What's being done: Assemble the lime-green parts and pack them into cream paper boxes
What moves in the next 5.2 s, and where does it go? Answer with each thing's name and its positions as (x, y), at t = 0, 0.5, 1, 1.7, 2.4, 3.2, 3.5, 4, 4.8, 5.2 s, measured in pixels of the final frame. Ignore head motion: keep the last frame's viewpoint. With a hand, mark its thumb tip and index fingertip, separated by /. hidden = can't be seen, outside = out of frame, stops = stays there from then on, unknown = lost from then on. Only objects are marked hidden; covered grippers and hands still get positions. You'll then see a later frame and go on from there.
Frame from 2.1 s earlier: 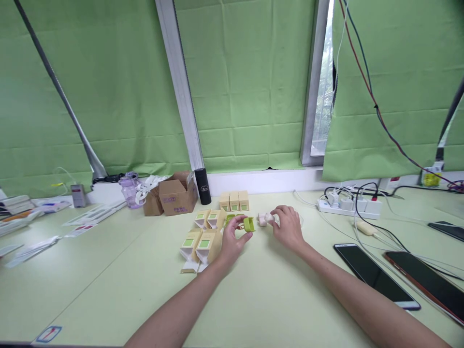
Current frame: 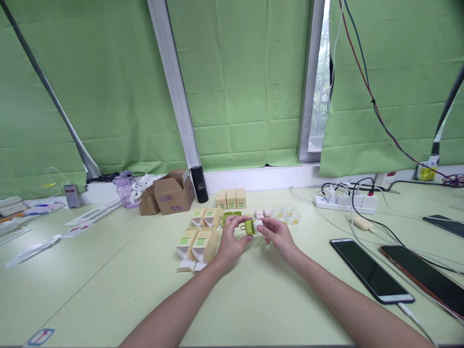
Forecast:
left hand: (251, 236)/(251, 220) (254, 237)/(252, 222) (256, 239)/(252, 224) (253, 233)/(254, 217) (252, 226)/(253, 216) (253, 225)/(253, 217) (255, 228)/(254, 218) (257, 229)/(255, 218) (257, 228)/(253, 216) (254, 227)/(250, 214)
right hand: (257, 226)/(256, 223) (257, 226)/(254, 227) (257, 226)/(254, 220) (258, 224)/(259, 223) (255, 235)/(252, 222) (257, 233)/(249, 224) (258, 234)/(249, 221) (259, 234)/(250, 225) (259, 236)/(254, 218) (261, 230)/(259, 218)

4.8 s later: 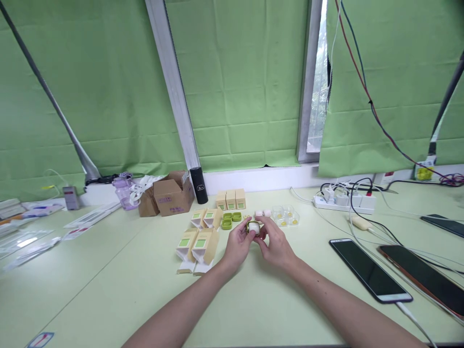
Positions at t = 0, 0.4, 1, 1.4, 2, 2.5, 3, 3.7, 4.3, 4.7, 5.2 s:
lime-green plastic cap: (253, 224) (254, 228) (257, 221) (255, 227) (249, 219) (247, 217) (243, 216) (240, 215) (244, 217) (248, 218) (250, 220)
small white plastic insert: (254, 227) (256, 223) hidden hidden hidden hidden (248, 219) (245, 218) (249, 221) hidden hidden
clear plastic base: (278, 219) hidden hidden hidden (280, 220) (269, 233) (261, 238) (265, 221) (257, 229) stops
left hand: (257, 229)/(253, 216) (254, 228)/(249, 214) (243, 223)/(256, 209) (251, 231)/(257, 221) (250, 225)/(245, 216) (249, 219)/(245, 215) (246, 216)/(245, 216) (241, 215)/(241, 214) (247, 218)/(245, 216) (250, 221)/(248, 217) (251, 222)/(248, 218)
right hand: (258, 236)/(253, 219) (260, 231)/(259, 219) (263, 217)/(263, 217) (263, 216)/(260, 226) (286, 220)/(282, 215) (274, 231)/(270, 232) (267, 244)/(264, 229) (274, 214)/(264, 216) (258, 233)/(259, 220) stops

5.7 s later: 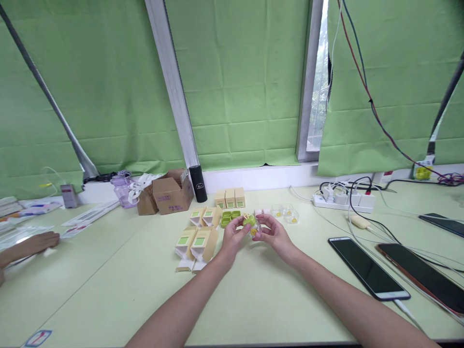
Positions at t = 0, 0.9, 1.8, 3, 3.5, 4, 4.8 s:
lime-green plastic cap: (250, 221) (254, 222) (259, 219) (253, 223) (253, 234) stops
clear plastic base: (254, 228) (254, 229) (262, 223) (257, 227) (254, 242) stops
cream paper box: (201, 245) (201, 245) (201, 245) (201, 245) (201, 245) (201, 245) (208, 236)
left hand: (252, 224)/(249, 218) (253, 225)/(249, 217) (252, 224)/(250, 217) (256, 231)/(252, 217) (256, 244)/(254, 231) (237, 224)/(235, 217) (218, 243)/(213, 237)
right hand: (255, 235)/(257, 219) (256, 232)/(258, 216) (267, 220)/(261, 214) (263, 235)/(263, 213) (272, 230)/(271, 213) (272, 229)/(271, 214) (268, 225)/(268, 214)

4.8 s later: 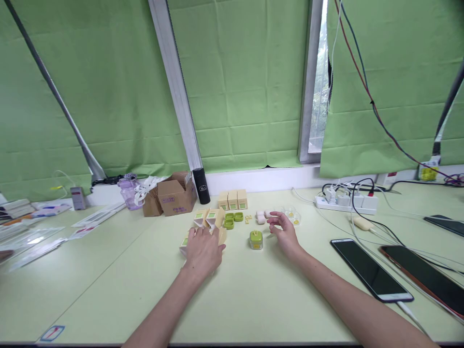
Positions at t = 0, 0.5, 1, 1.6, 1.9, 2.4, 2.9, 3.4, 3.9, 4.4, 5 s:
cream paper box: (212, 237) (242, 215) (263, 212) (253, 225) (252, 226) (242, 217) (248, 217) (252, 220) stops
left hand: (221, 244)/(216, 238) (241, 220)/(243, 206) (254, 228)/(257, 215) (245, 230)/(249, 216) (248, 232)/(247, 222) (247, 224)/(239, 210) (244, 219)/(235, 205) (246, 220)/(239, 207) (253, 229)/(251, 215) stops
right hand: (271, 226)/(271, 215) (264, 223)/(263, 216) (264, 220)/(267, 213) (267, 234)/(259, 217) (269, 229)/(267, 211) (268, 228)/(267, 212) (268, 232)/(260, 218) (265, 233)/(257, 220) (265, 228)/(262, 215) stops

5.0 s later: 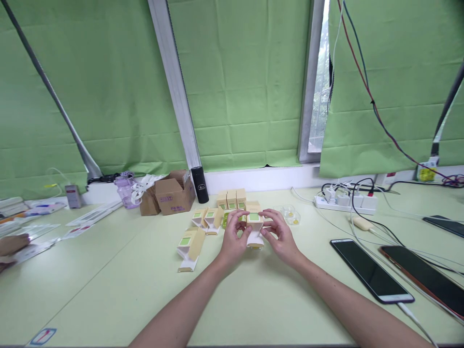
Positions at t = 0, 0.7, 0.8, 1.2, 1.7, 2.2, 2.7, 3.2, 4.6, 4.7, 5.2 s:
cream paper box: (254, 222) (256, 222) (256, 221) (257, 220) (255, 218) (252, 219) (251, 219) (252, 219) (250, 211) (242, 212) (238, 213)
left hand: (251, 225)/(250, 215) (254, 227)/(251, 215) (254, 228)/(252, 214) (263, 246)/(251, 209) (254, 231)/(249, 212) (251, 228)/(247, 214) (251, 227)/(246, 215) (252, 227)/(247, 215) (250, 225)/(242, 209) (247, 222)/(239, 210) (242, 222)/(235, 214)
right hand: (262, 228)/(259, 215) (263, 225)/(260, 215) (263, 225)/(260, 215) (265, 224)/(262, 213) (264, 226)/(260, 214) (263, 230)/(258, 216) (260, 233)/(257, 217) (261, 230)/(258, 217) (258, 236)/(252, 218) (256, 241)/(250, 220) (258, 244)/(254, 229)

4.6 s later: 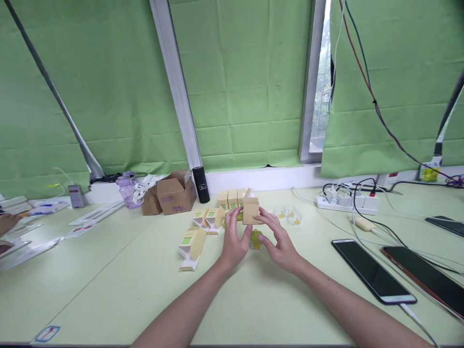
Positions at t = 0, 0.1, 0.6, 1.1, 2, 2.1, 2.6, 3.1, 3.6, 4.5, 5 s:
lime-green plastic cap: (256, 236) (256, 236) (256, 236) (267, 228) (268, 226) (269, 222) (264, 213) (263, 217) (259, 227) (257, 230) (257, 234)
clear plastic base: (256, 245) (256, 245) (255, 244) (267, 235) (267, 232) (269, 228) (261, 219) (260, 223) (257, 233) hidden hidden
cream paper box: (251, 211) (243, 212) (239, 213) (243, 220) (252, 234) (252, 234) (258, 239) stops
right hand: (259, 235)/(253, 218) (257, 240)/(252, 220) (259, 244)/(255, 229) (270, 235)/(266, 223) (270, 232)/(268, 224) (271, 228)/(270, 220) (268, 220)/(268, 208) (266, 223)/(264, 214) (264, 233)/(261, 223) (262, 228)/(259, 229) (260, 230)/(258, 234)

